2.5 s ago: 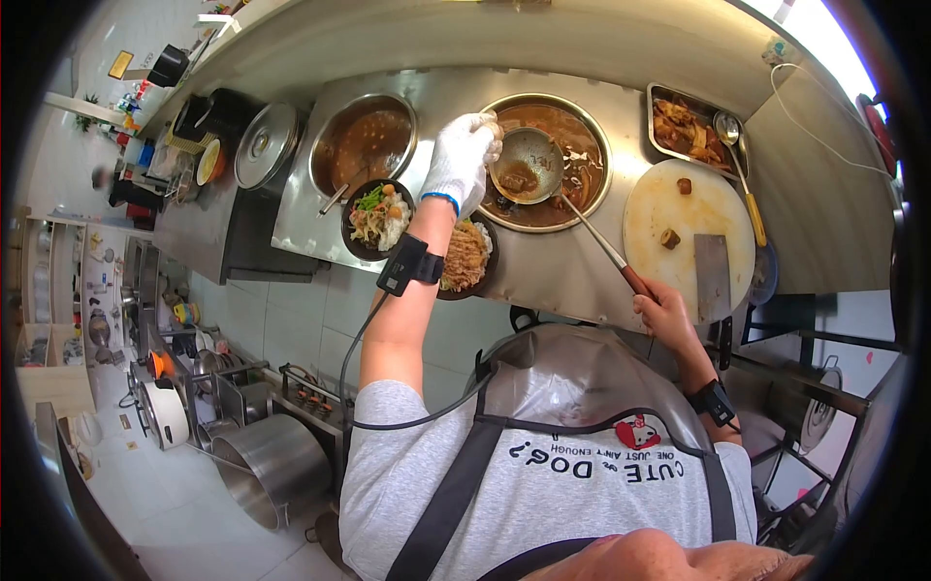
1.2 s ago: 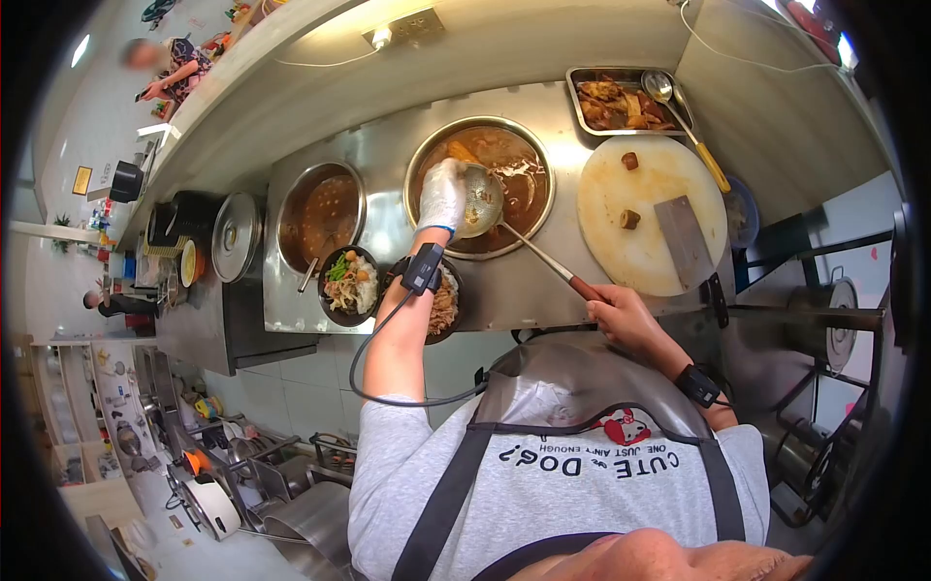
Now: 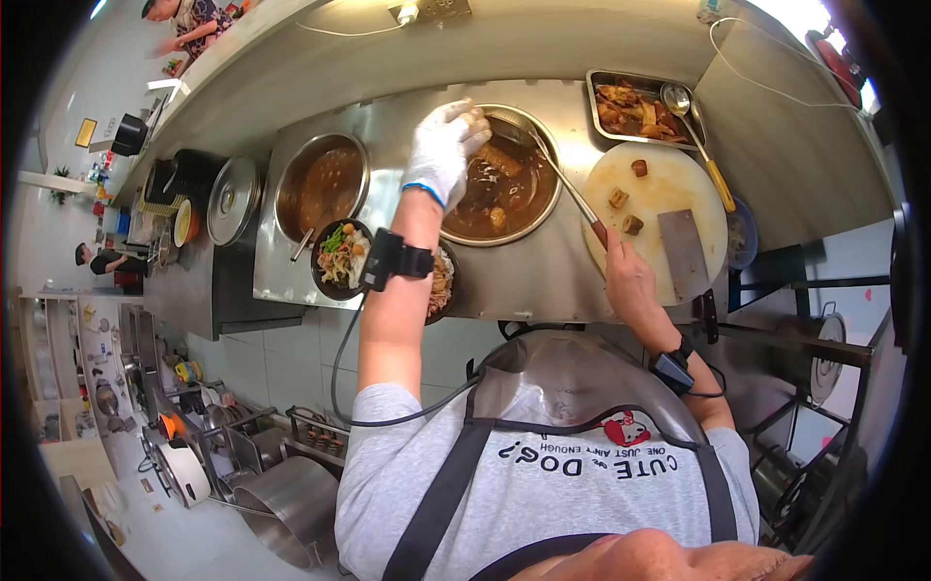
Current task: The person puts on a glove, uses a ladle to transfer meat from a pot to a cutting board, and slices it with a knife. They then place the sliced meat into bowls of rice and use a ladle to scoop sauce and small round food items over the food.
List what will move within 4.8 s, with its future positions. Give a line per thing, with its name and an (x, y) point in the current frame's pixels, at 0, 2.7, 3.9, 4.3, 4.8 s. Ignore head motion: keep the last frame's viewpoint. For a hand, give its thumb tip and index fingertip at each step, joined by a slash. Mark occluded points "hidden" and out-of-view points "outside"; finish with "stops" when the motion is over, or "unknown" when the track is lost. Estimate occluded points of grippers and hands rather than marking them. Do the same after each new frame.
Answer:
steel ladle with brown wooden handle: (560, 174) (524, 202) (547, 177) (544, 199) (523, 216)
long braised meat roll: (500, 160) hidden (467, 155) (455, 162) (439, 182)
left hand: (464, 112)/(466, 103) (386, 150)/(402, 135) (390, 150)/(406, 136) (390, 157)/(408, 141) (389, 167)/(406, 149)
right hand: (615, 263)/(614, 228) (587, 282)/(587, 252) (594, 247)/(596, 220) (584, 251)/(584, 242) (584, 260)/(578, 261)

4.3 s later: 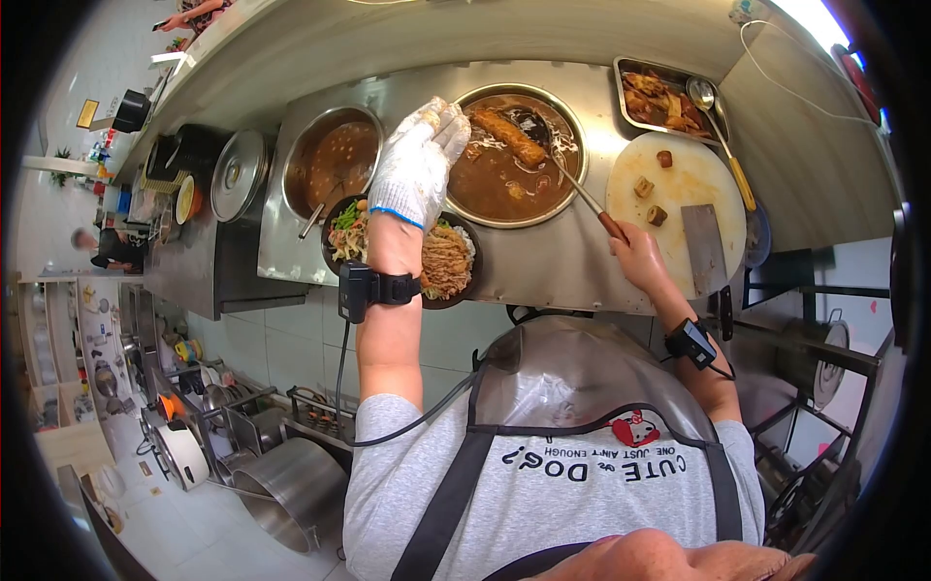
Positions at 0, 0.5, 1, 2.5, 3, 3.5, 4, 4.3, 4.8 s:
steel ladle with brown wooden handle: (573, 183) (552, 199) (550, 211) (570, 210) (554, 214) (538, 217) (531, 222) (531, 223) (540, 230)
long braised meat roll: (509, 135) (495, 150) (490, 161) (513, 156) (507, 151) (517, 153) stops
medium braised meat roll piece: hidden (474, 171) (475, 185) hidden (494, 168) (490, 167) (481, 165) (480, 162) hidden
left hand: (421, 129)/(440, 113) (420, 139)/(437, 121) (437, 133)/(433, 121) (463, 152)/(456, 134) (463, 155)/(458, 138) (461, 152)/(456, 137) (457, 153)/(453, 137) (462, 149)/(463, 132) (484, 169)/(482, 160)
right hand: (613, 239)/(612, 229) (613, 248)/(605, 249) (616, 259)/(609, 262) (635, 262)/(626, 261) (625, 270)/(611, 268) (606, 272)/(592, 274) (601, 277)/(586, 281) (603, 281)/(588, 281) (612, 291)/(600, 291)

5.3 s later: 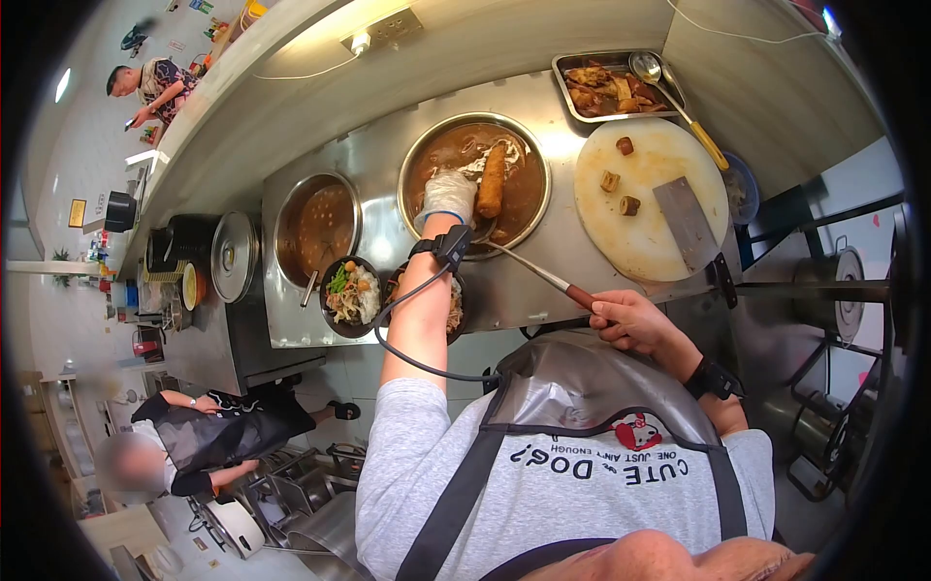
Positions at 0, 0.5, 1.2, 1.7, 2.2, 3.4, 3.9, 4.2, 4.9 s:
steel ladle with brown wooden handle: (512, 250) (511, 247) (530, 216) (504, 224) (534, 221) stops
cleaver with black handle: (688, 229) (688, 229) (688, 229) (688, 229) (688, 229) (708, 221) stops
medium braised meat roll piece: hidden hidden (435, 161) (431, 152) (504, 133) (648, 173) stops
short dark meat roll chunk: (628, 206) (628, 206) (628, 206) (628, 206) (628, 206) (628, 206) (628, 206) (636, 206) (654, 207)
left hand: (464, 217)/(463, 193) (458, 192)/(458, 187) (448, 175)/(436, 156) (436, 162)/(431, 142) (517, 148)/(511, 127) (658, 214)/(662, 199) (655, 208)/(655, 183) (658, 209)/(661, 202) (664, 200)/(665, 198)

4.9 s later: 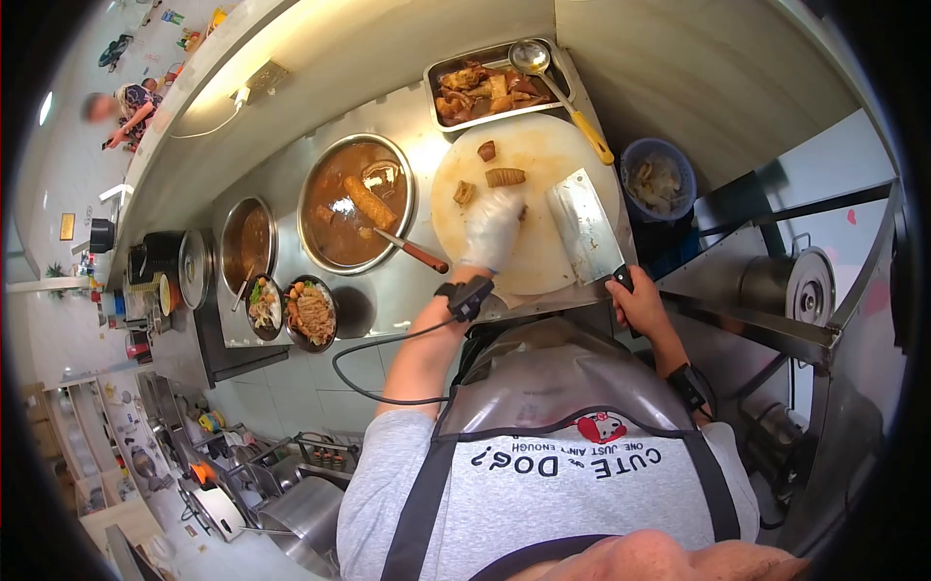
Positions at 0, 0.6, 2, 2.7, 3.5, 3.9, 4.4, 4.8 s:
cleaver with black handle: (588, 232) (539, 224) (536, 243) (535, 250) (531, 255) (531, 256) (530, 261) (533, 248)
short dark meat roll chunk: (521, 214) (524, 233) (521, 244) (520, 243) (520, 245) (519, 249) (519, 250) (524, 237)
left hand: (513, 210)/(514, 208) (517, 268)/(518, 242) (508, 279)/(512, 268) (507, 277)/(512, 262) (508, 283)/(512, 270) (504, 286)/(510, 275) (502, 293)/(503, 285) (520, 271)/(520, 262)
right hand: (609, 284)/(616, 285) (579, 264)/(593, 256) (575, 282)/(593, 277) (575, 289)/(592, 282) (569, 292)/(587, 287) (568, 293)/(587, 288) (567, 299)/(585, 292) (569, 287)/(587, 281)

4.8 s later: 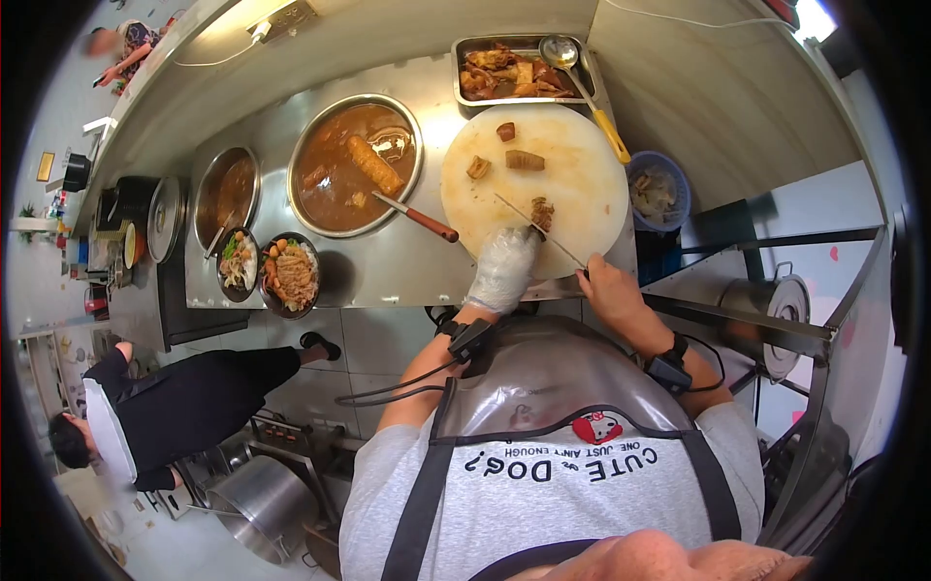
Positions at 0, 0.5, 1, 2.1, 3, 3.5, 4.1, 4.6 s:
cleaver with black handle: (543, 232) (541, 238) (549, 230) (568, 216) (599, 256) (592, 265) stops
left hand: (530, 253)/(531, 244) (511, 267)/(506, 263) (519, 253)/(522, 242) (529, 251)/(525, 246) (532, 258)/(529, 214) (546, 252)/(538, 205) (522, 264)/(520, 221) (546, 250)/(543, 211)
right hand: (577, 275)/(595, 272) (581, 280)/(599, 276) (584, 274)/(602, 271) (600, 265)/(612, 261) (605, 297)/(601, 312) (593, 306)/(588, 320) stops

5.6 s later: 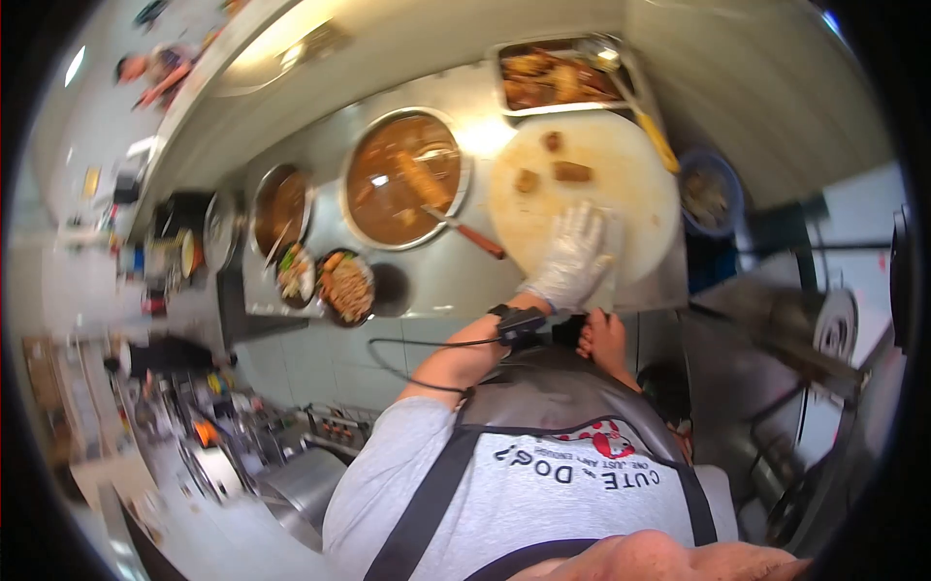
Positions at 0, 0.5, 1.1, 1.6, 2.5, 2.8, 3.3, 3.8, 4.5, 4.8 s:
cleaver with black handle: (608, 269) (440, 254) (294, 280) (297, 271) (435, 225) (606, 250) (653, 247) (628, 246) (605, 238) (608, 232)
short light meat roll chunk: (527, 182) (527, 182) (527, 182) (527, 182) (527, 182) (527, 182) (555, 203) (586, 229) stops
left hand: (607, 260)/(597, 215) (416, 254)/(374, 223) (286, 269)/(272, 260) (292, 263)/(277, 255) (278, 259)/(265, 240) (459, 199)/(467, 181) (554, 191)/(554, 187) (574, 259)/(584, 247) (571, 249)/(567, 247) (574, 240)/(566, 242)
right hand: (594, 308)/(592, 323) (460, 301)/(472, 316) (304, 295)/(314, 303) (313, 288)/(323, 297) (459, 276)/(468, 294) (610, 299)/(613, 315) (657, 297)/(657, 309) (653, 292)/(669, 292) (641, 279)/(658, 276) (644, 277)/(660, 274)

